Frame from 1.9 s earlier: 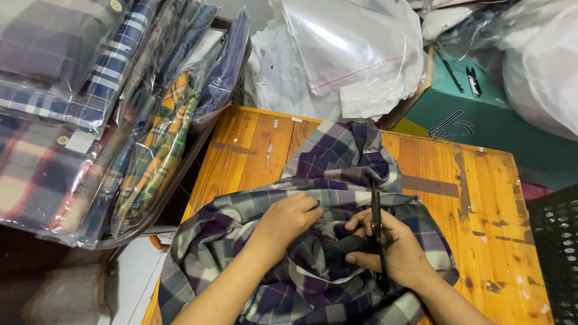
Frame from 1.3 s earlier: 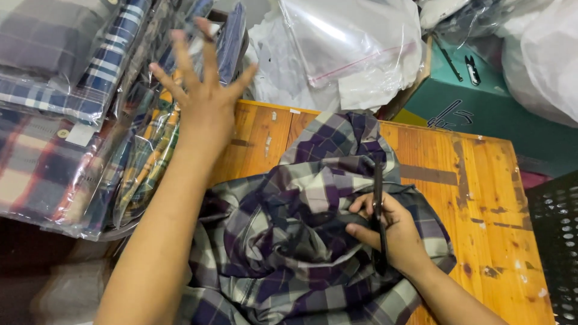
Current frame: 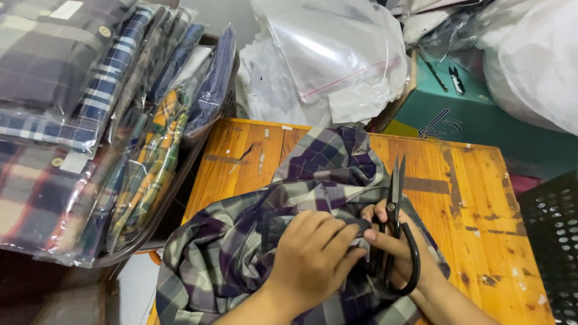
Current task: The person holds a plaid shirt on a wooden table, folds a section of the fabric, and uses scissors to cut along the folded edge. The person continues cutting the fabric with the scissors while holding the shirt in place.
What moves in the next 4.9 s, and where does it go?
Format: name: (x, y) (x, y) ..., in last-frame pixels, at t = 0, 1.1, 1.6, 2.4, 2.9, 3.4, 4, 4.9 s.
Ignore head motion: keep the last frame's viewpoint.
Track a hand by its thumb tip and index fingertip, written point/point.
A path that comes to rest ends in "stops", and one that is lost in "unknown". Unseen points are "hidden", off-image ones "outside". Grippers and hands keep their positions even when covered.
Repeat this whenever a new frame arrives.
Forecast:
large black scissors: (394, 226) (367, 231) (372, 241) (356, 254) (357, 252) (356, 254) (359, 256) (361, 257)
left hand: (365, 247)/(353, 233) (346, 263)/(342, 247) (329, 239)/(332, 236) (331, 253)/(331, 250) (333, 251)/(330, 250) (332, 259)/(331, 253) (332, 259)/(330, 255) (334, 264)/(322, 259)
right hand: (365, 233)/(383, 222) (342, 238)/(358, 230) (365, 287)/(356, 232) (352, 295)/(340, 243) (351, 286)/(341, 244) (356, 297)/(335, 245) (351, 289)/(342, 249) (357, 292)/(344, 244)

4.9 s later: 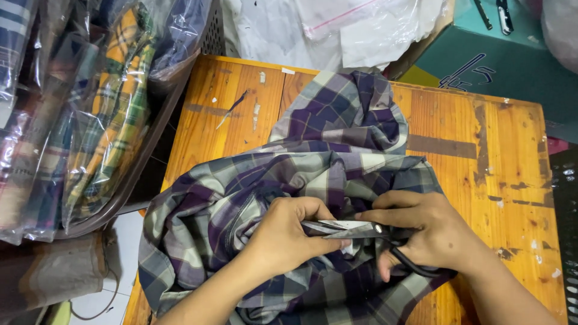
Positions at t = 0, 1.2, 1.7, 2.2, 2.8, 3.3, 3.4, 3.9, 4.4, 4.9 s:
left hand: (349, 243)/(334, 236) (349, 244)/(331, 236) (348, 246)/(333, 240) (346, 247)/(333, 243) (348, 246)/(332, 241) (348, 238)/(332, 236) (346, 238)/(331, 235) (345, 236)/(332, 235) (339, 233)/(332, 229) (340, 234)/(333, 230)
right hand: (374, 275)/(360, 218) (383, 276)/(375, 219) (384, 281)/(371, 222) (383, 282)/(370, 225) (379, 277)/(371, 226) (374, 273)/(370, 225) (373, 277)/(369, 227) (366, 264)/(367, 226) (364, 265)/(363, 224) (363, 273)/(359, 226)

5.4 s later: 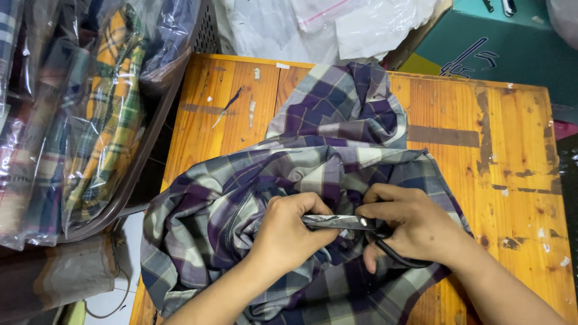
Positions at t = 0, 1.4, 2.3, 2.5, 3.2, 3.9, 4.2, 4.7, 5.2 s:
large black scissors: (367, 227) (387, 218) (392, 218) (393, 217) (396, 219) (394, 220) stops
left hand: (334, 229)/(330, 224) (329, 220)/(295, 201) (335, 252)/(322, 197) (324, 228)/(316, 202) (335, 256)/(331, 195) (342, 231)/(302, 158) (350, 237)/(324, 211) (324, 218)/(321, 218) (328, 224)/(334, 213)
right hand: (357, 268)/(354, 224) (376, 252)/(374, 213) (371, 241)/(384, 207) (372, 239)/(384, 205) (374, 243)/(386, 205) (373, 241)/(387, 205) (374, 223)/(385, 206) (369, 226)/(385, 208) (368, 232)/(396, 215)

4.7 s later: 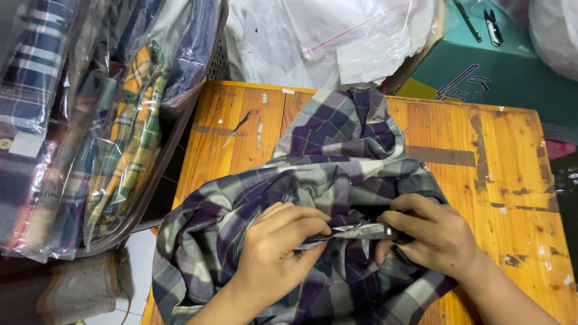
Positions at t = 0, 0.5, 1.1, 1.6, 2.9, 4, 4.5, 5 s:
large black scissors: (390, 235) (391, 237) (401, 242) (410, 248) (410, 232) (407, 234) (408, 232) (402, 234)
left hand: (328, 232)/(326, 231) (332, 238)/(337, 227) (326, 237)/(340, 240) (332, 244)/(337, 246) (350, 240)/(347, 235) (339, 232)/(338, 223) (339, 231)/(338, 223) (342, 235)/(340, 227)
right hand: (371, 241)/(386, 223) (370, 246)/(397, 230) (385, 227)/(395, 221) (385, 232)/(406, 226) (378, 241)/(395, 230) (398, 268)/(395, 220) (399, 265)/(397, 220) (394, 266)/(393, 222)

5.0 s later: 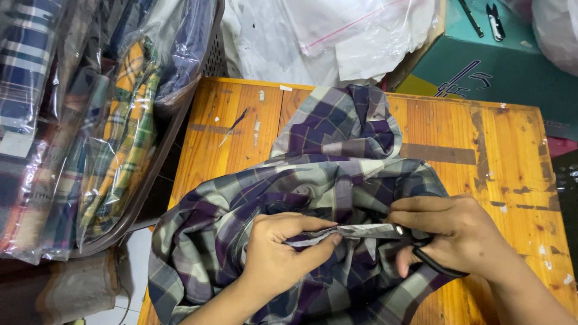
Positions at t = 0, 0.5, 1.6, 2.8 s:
large black scissors: (401, 235) (401, 235) (395, 242) (389, 248)
left hand: (339, 237)/(337, 229) (338, 237)/(338, 230) (342, 245)/(340, 236) (341, 252)/(342, 244)
right hand: (393, 268)/(391, 223) (390, 264)/(390, 225) (385, 279)/(380, 233) (378, 284)/(374, 235)

